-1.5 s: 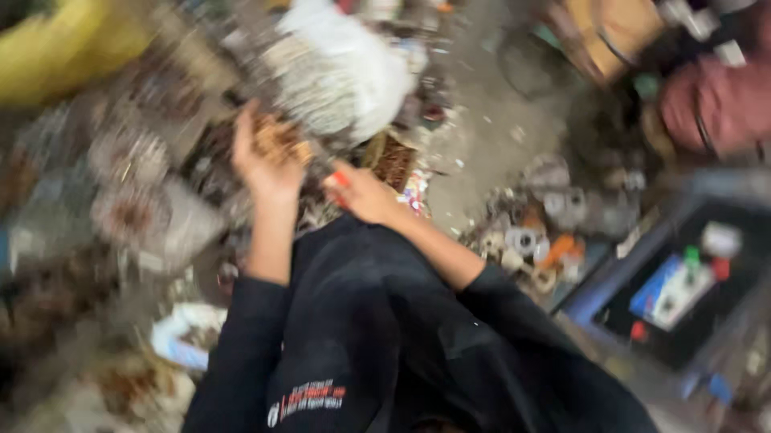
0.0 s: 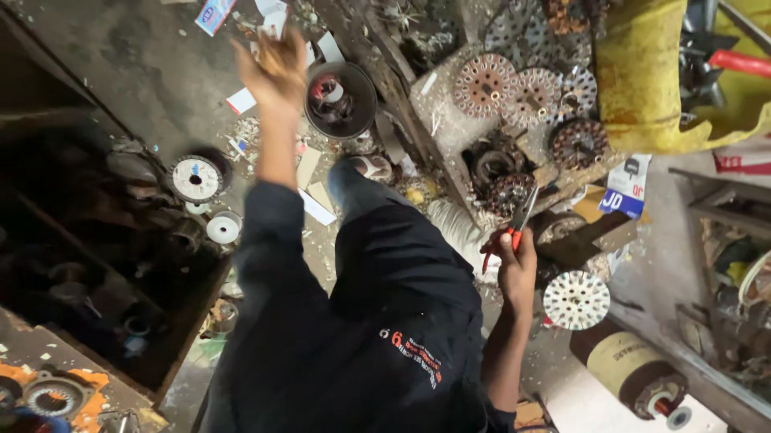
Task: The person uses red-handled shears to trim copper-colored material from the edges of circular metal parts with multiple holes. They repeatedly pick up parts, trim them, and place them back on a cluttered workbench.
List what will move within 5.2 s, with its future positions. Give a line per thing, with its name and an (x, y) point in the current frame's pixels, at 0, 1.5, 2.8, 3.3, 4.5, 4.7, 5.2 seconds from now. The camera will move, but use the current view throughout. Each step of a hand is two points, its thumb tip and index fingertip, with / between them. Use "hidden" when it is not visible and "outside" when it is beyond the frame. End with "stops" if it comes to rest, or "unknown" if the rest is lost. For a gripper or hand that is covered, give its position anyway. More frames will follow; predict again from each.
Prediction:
red-handled shears: (517, 231) (523, 253) (525, 252) (516, 261) (521, 252) stops
bare whitish slotted stator disc: (576, 300) (648, 179) (659, 211) (591, 149) (513, 43) (551, 112) (551, 112)
copper-wound stator disc: (571, 12) (571, 12) (571, 12) hidden hidden hidden outside
left hand: (231, 42)/(266, 30) (613, 147)/(606, 134) (636, 208)/(667, 190) (558, 152)/(566, 144) (482, 77)/(491, 49) (516, 25)/(524, 8) outside
right hand: (506, 232)/(503, 231) (518, 255)/(512, 256) (520, 253)/(519, 248) (512, 259)/(507, 255) (514, 254)/(510, 253) stops

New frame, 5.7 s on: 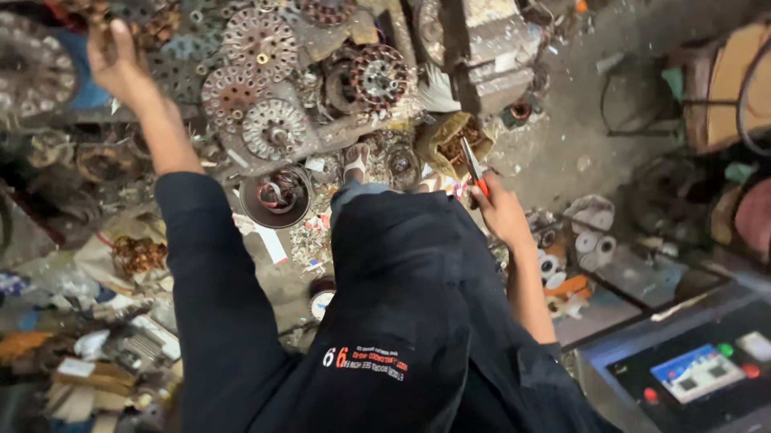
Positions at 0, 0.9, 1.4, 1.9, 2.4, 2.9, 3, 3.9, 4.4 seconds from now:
red-handled shears: (477, 177) (446, 198) (480, 188) (509, 230) (520, 186) (512, 150) (515, 154) (505, 167) (453, 149)
copper-wound stator disc: (130, 20) (105, 118) (395, 37) (587, 110) (570, 103) (530, 97) (548, 105) (570, 123) (506, 91)
left hand: (120, 27)/(103, 18) (93, 148)/(82, 131) (330, 52)/(318, 19) (496, 121)/(513, 112) (506, 72)/(504, 52) (516, 56)/(505, 46) (524, 62)/(516, 51) (541, 83)/(530, 77) (480, 62)/(469, 56)
right hand: (475, 192)/(479, 190) (445, 219)/(447, 215) (477, 197)/(480, 191) (505, 239)/(505, 237) (515, 195)/(515, 193) (519, 182)/(523, 175) (522, 186)/(524, 179) (504, 184)/(505, 179) (449, 166)/(449, 169)

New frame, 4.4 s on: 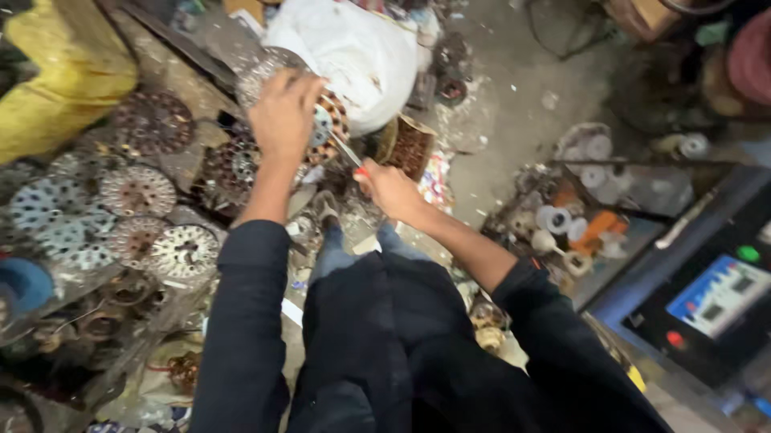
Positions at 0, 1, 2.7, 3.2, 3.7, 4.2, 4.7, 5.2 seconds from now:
red-handled shears: (357, 167) (413, 198) (456, 169) (545, 162) (485, 208) (457, 189) (378, 154) (366, 140)
copper-wound stator disc: (312, 125) (314, 115) hidden hidden hidden (326, 84) (327, 88) (326, 76)
left hand: (317, 88)/(308, 86) (312, 75)/(309, 69) unknown
right hand: (358, 185)/(363, 186) (408, 217)/(409, 205) (454, 158)/(454, 156) (542, 161)/(548, 155) (483, 204)/(481, 198) (450, 188)/(447, 185) (379, 165)/(384, 157) (368, 162)/(367, 152)

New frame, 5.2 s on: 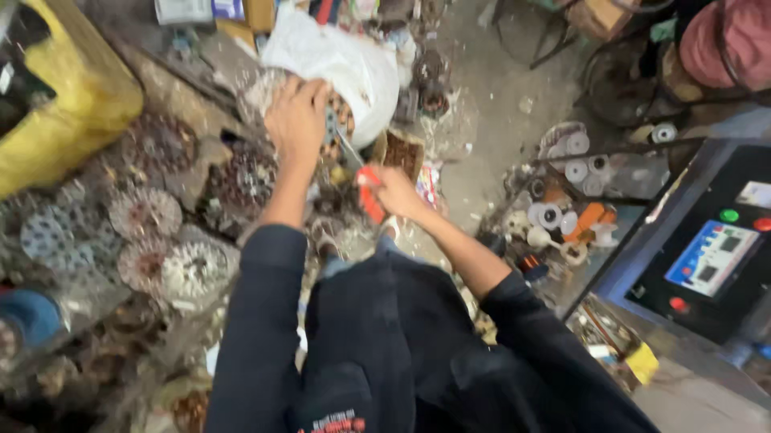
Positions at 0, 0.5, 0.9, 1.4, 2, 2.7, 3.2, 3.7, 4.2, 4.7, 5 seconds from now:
red-handled shears: (361, 171) (346, 192) (432, 231) (396, 204) (365, 186) (349, 188) (451, 253) (370, 193) (354, 168) (351, 182) (344, 184)
copper-wound stator disc: (319, 120) (318, 147) (314, 137) (322, 133) (325, 138) (321, 132) (307, 136) (315, 140) (313, 125) (316, 139) (311, 132)
left hand: (327, 94)/(322, 91) (320, 110)/(312, 106) (308, 101)/(302, 98) (332, 95)/(299, 87) (336, 97)/(327, 98) (323, 89)/(307, 89) (297, 96)/(286, 99) (318, 101)/(312, 99) (319, 104)/(311, 104) stops
right hand: (366, 190)/(364, 182) (355, 195)/(350, 180) (424, 238)/(428, 234) (399, 211)/(399, 210) (372, 187)/(373, 180) (353, 195)/(352, 182) (448, 247)/(450, 245) (371, 202)/(376, 200) (363, 191)/(363, 189) (349, 189)/(352, 197) (348, 193)/(346, 200)

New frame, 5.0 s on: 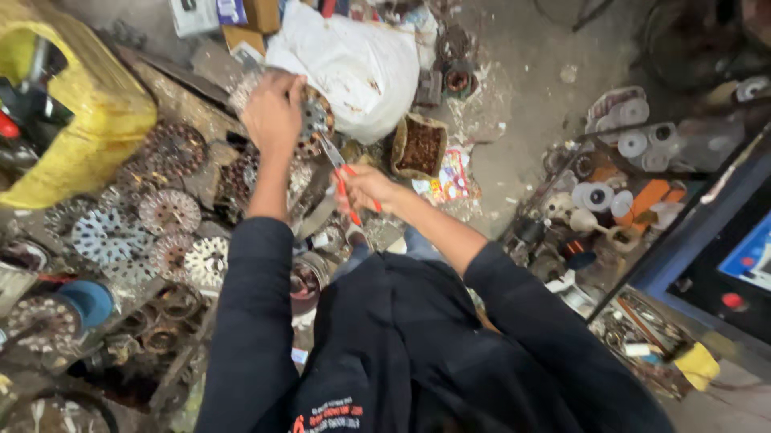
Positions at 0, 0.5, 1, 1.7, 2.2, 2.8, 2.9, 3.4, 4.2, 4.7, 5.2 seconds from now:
red-handled shears: (341, 171) (352, 179) (465, 229) (358, 170) (352, 173) (347, 172) (341, 178) (422, 193) (386, 185) (366, 180) (360, 169)
copper-wound stator disc: (300, 119) (308, 127) (300, 129) (302, 127) (302, 127) (302, 127) (301, 127) (324, 128) (311, 124) (318, 134) (327, 128)
left hand: (301, 89)/(296, 91) (302, 88)/(295, 88) (291, 92)/(284, 94) (306, 85)/(299, 86) (305, 86)/(300, 92) (304, 86)/(297, 89) (302, 86)/(296, 90) (320, 88)/(312, 90) (318, 86)/(295, 78) (321, 94)/(314, 93) (330, 89)/(320, 91)
right hand: (346, 180)/(344, 187) (359, 187)/(356, 173) (458, 229)/(460, 231) (362, 179)/(368, 175) (358, 179)/(362, 175) (346, 176)/(342, 184) (343, 175)/(340, 183) (418, 199)/(418, 194) (386, 196)/(391, 189) (375, 190)/(375, 179) (364, 180)/(372, 175)

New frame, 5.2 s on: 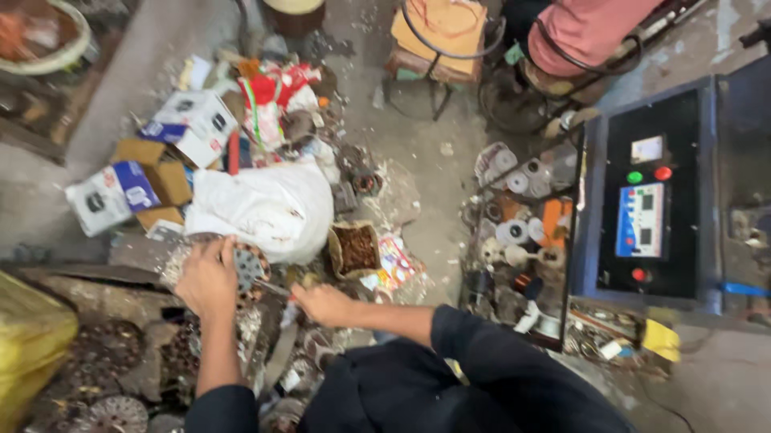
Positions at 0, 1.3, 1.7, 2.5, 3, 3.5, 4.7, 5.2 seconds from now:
red-handled shears: (287, 293) (416, 325) (345, 296) (282, 303) (278, 289) (268, 298) (424, 301) (380, 290)
copper-wound stator disc: (239, 272) (220, 283) (214, 279) (231, 271) (228, 269) (217, 269) (229, 265) (222, 274)
left hand: (230, 239)/(222, 242) (196, 255)/(189, 255) (210, 246)/(187, 250) (217, 232)/(213, 235) (214, 239)/(207, 244) (200, 239)/(195, 243) (209, 238)/(202, 237) (200, 246)/(193, 249)
right hand: (293, 303)/(300, 294) (403, 328)/(405, 321) (345, 304)/(344, 297) (288, 306)/(289, 309) (282, 302)/(285, 292) (270, 302)/(268, 301) (414, 289)/(412, 292) (378, 290)/(375, 284)

